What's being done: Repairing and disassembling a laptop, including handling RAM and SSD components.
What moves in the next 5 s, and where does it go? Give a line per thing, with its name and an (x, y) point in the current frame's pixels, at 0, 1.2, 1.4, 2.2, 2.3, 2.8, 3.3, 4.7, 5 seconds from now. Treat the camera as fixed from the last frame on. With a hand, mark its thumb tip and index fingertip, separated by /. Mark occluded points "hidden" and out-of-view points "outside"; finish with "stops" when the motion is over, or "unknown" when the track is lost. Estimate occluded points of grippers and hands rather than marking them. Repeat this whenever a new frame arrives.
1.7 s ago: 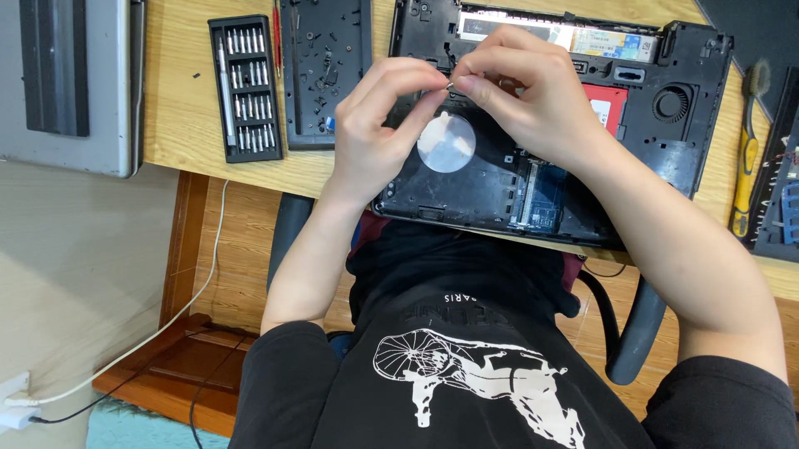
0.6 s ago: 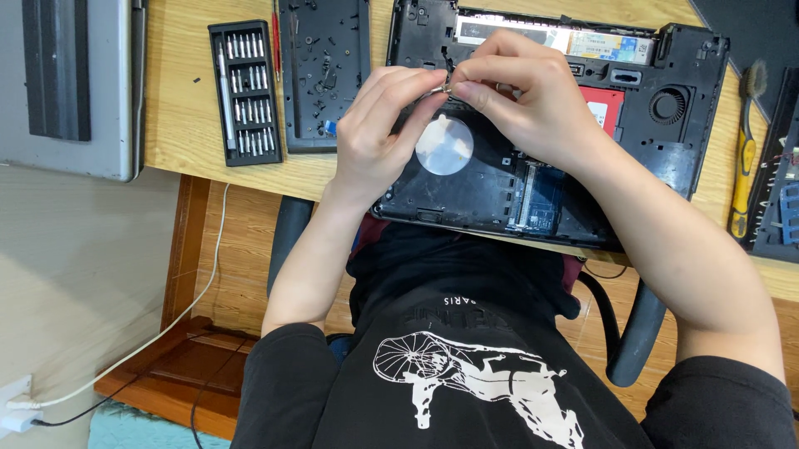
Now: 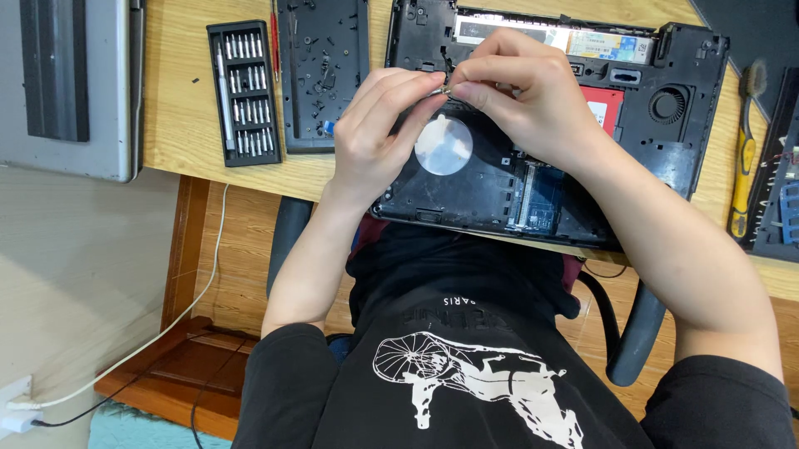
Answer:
left hand: (444, 98)/(434, 76) (429, 89)/(433, 54) (425, 103)/(435, 58) (416, 108)/(427, 83) (417, 110)/(426, 87) (416, 110)/(429, 88) (416, 109)/(427, 88) (418, 123)/(430, 89) (413, 120)/(431, 84)
right hand: (457, 90)/(455, 78) (461, 99)/(460, 86) (460, 101)/(466, 92) (459, 113)/(459, 99) (459, 114)/(459, 100) (458, 115)/(459, 102) (461, 112)/(460, 100) (476, 111)/(469, 100) (474, 108)/(472, 96)

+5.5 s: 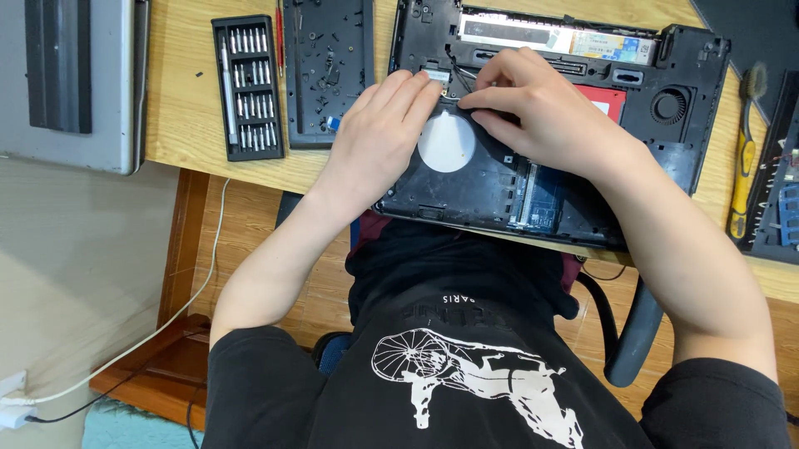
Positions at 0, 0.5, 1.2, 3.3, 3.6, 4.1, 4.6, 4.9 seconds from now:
small wireless card: (438, 80) (435, 81) (434, 81) (406, 92) stops
silver precision screwdriver: (228, 96) (228, 96) (228, 96) hidden hidden (148, 49) (355, 238) (434, 192)
screwdriver bit: (223, 42) (223, 42) (223, 42) hidden hidden hidden (305, 242) (185, 136)
left hand: (417, 120)/(433, 84) (421, 122)/(445, 87) (422, 123)/(437, 91) (203, 100)/(190, 77) (209, 74)/(196, 43) (172, 49)/(161, 47) (322, 223)/(311, 216) (204, 139)/(201, 127)

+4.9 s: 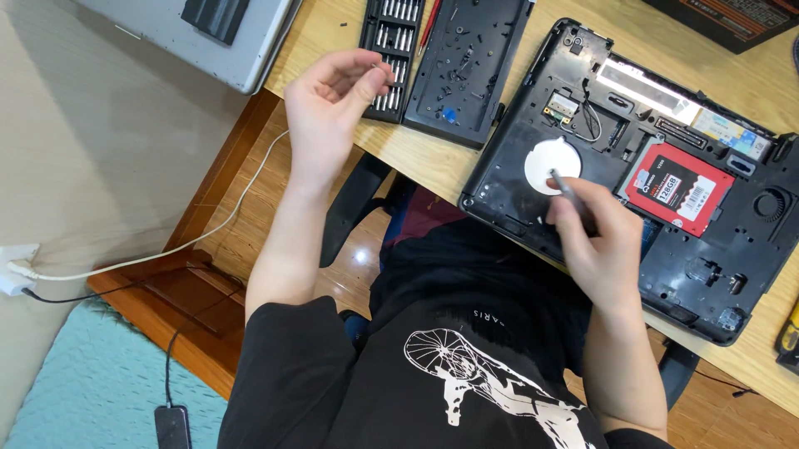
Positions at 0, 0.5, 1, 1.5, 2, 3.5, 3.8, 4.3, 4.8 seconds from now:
silver precision screwdriver: (573, 201) (564, 199) (559, 199) (560, 200) (556, 205) (563, 198) (539, 209) (536, 224) (581, 214)
screwdriver bit: (381, 67) (391, 59) (381, 22) (405, 17) hidden hidden hidden hidden hidden
screwdriver bit: hidden hidden hidden hidden hidden (399, 96) (487, 190) (506, 208) (543, 181)
left hand: (383, 78)/(385, 66) (385, 65)/(386, 56) (374, 29)/(374, 13) (405, 28)/(396, 15) (403, 92)/(396, 71) (400, 89)/(392, 86) (472, 182)/(478, 174) (497, 208)/(503, 200) (458, 96)/(458, 85)
right hand: (552, 203)/(551, 186) (549, 201)/(553, 185) (546, 201)/(551, 187) (543, 203)/(547, 186) (545, 206)/(550, 191) (549, 201)/(566, 181) (537, 213)/(540, 192) (532, 229)/(537, 208) (567, 214)/(576, 194)

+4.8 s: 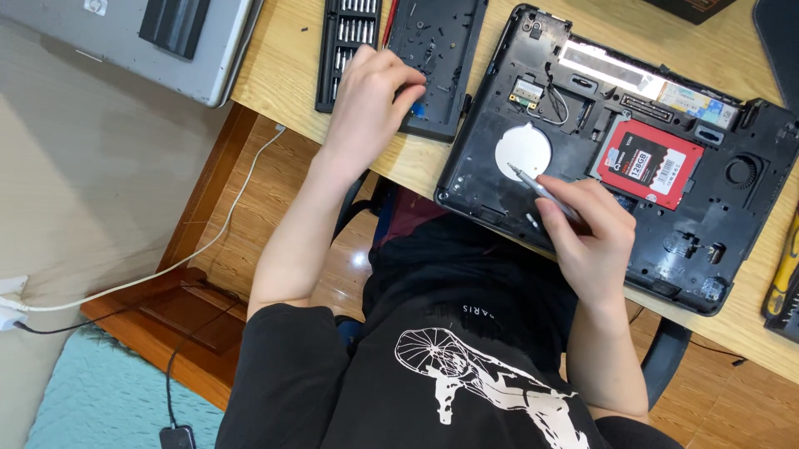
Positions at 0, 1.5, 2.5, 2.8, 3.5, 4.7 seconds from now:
silver precision screwdriver: (549, 198) (550, 196) (538, 215) (536, 214) (532, 215) (544, 219)
screwdriver bit: (513, 168) (517, 166) (361, 95) (338, 69) (365, 84) hidden
left hand: (423, 91)/(421, 81) (427, 89)/(421, 85) (363, 101)/(361, 105) (329, 72)/(327, 66) (367, 92)/(362, 71) (353, 46)/(343, 26)
right hand: (540, 200)/(545, 178) (549, 196)/(548, 178) (534, 219)/(533, 202) (533, 215)/(532, 196) (527, 216)/(528, 198) (535, 216)/(537, 199)

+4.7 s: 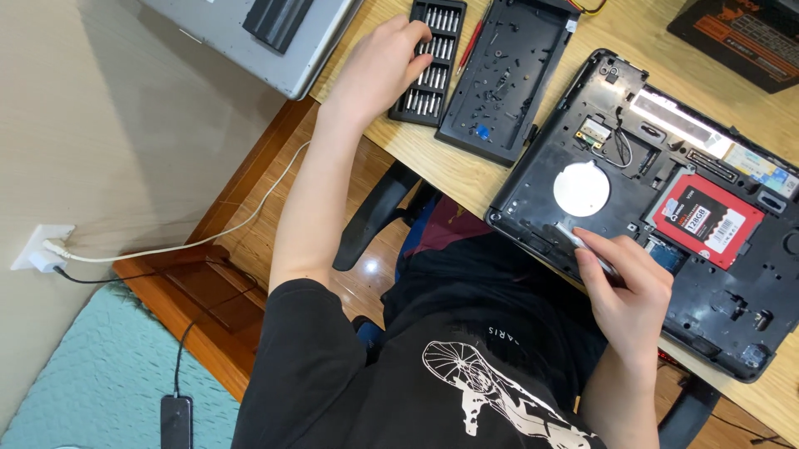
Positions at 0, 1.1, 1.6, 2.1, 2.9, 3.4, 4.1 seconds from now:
silver precision screwdriver: (588, 252) (601, 279) (615, 299) (616, 301) (600, 292) (625, 287) (635, 281)
screwdriver bit: hidden (568, 239) (576, 264) (575, 271) (548, 260) (576, 247) (589, 234)
left hand: (428, 59)/(422, 39) (539, 242)/(556, 229) (566, 268)/(584, 256) (560, 278)/(583, 264) (550, 261)/(575, 238) (494, 117)/(493, 110) (505, 117)/(499, 111)
right hand: (579, 248)/(584, 231) (590, 280)/(601, 264) (612, 298)/(618, 287) (610, 297)/(615, 287) (599, 299)/(607, 285) (621, 283)/(623, 276) (626, 281)/(636, 269)

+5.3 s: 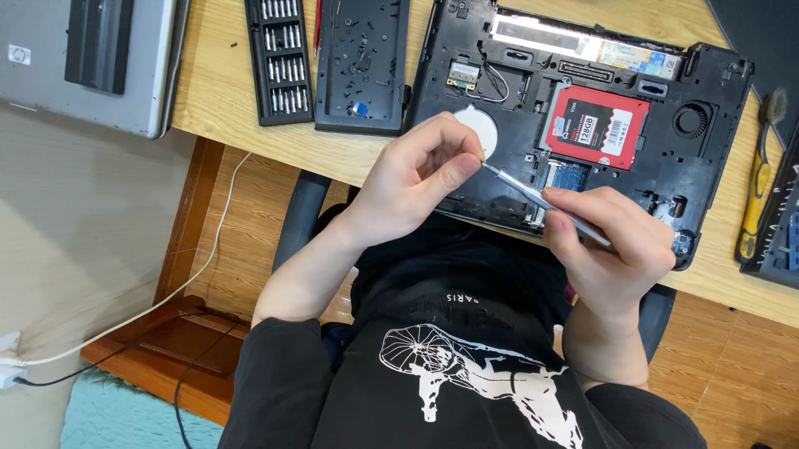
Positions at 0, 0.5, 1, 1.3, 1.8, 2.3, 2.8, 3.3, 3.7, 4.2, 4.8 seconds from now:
silver precision screwdriver: (553, 207) (563, 216) (565, 215) (586, 192) (573, 56) (537, 47) (530, 49) stops
screwdriver bit: (489, 167) (494, 194) (497, 204) (512, 178) (513, 82) (480, 75) (476, 73) (481, 69) stops
tiny black screw: (482, 162) (488, 190) (489, 203) (502, 177) (505, 87) (475, 78) (470, 78) (476, 74) stops
left hand: (473, 167)/(478, 162) (482, 199)/(482, 181) (488, 211)/(487, 192) (479, 180)/(486, 140) (461, 112)/(465, 76) (455, 109)/(460, 73) (454, 110)/(461, 73) (456, 112)/(470, 69) stops
right hand: (551, 205)/(557, 189) (561, 209)/(558, 199) (564, 209)/(557, 200) (588, 186)/(583, 175) (563, 66)/(554, 57) (529, 51)/(522, 48) (522, 54)/(516, 49) (505, 52)/(502, 49) (509, 51)/(507, 50) stops

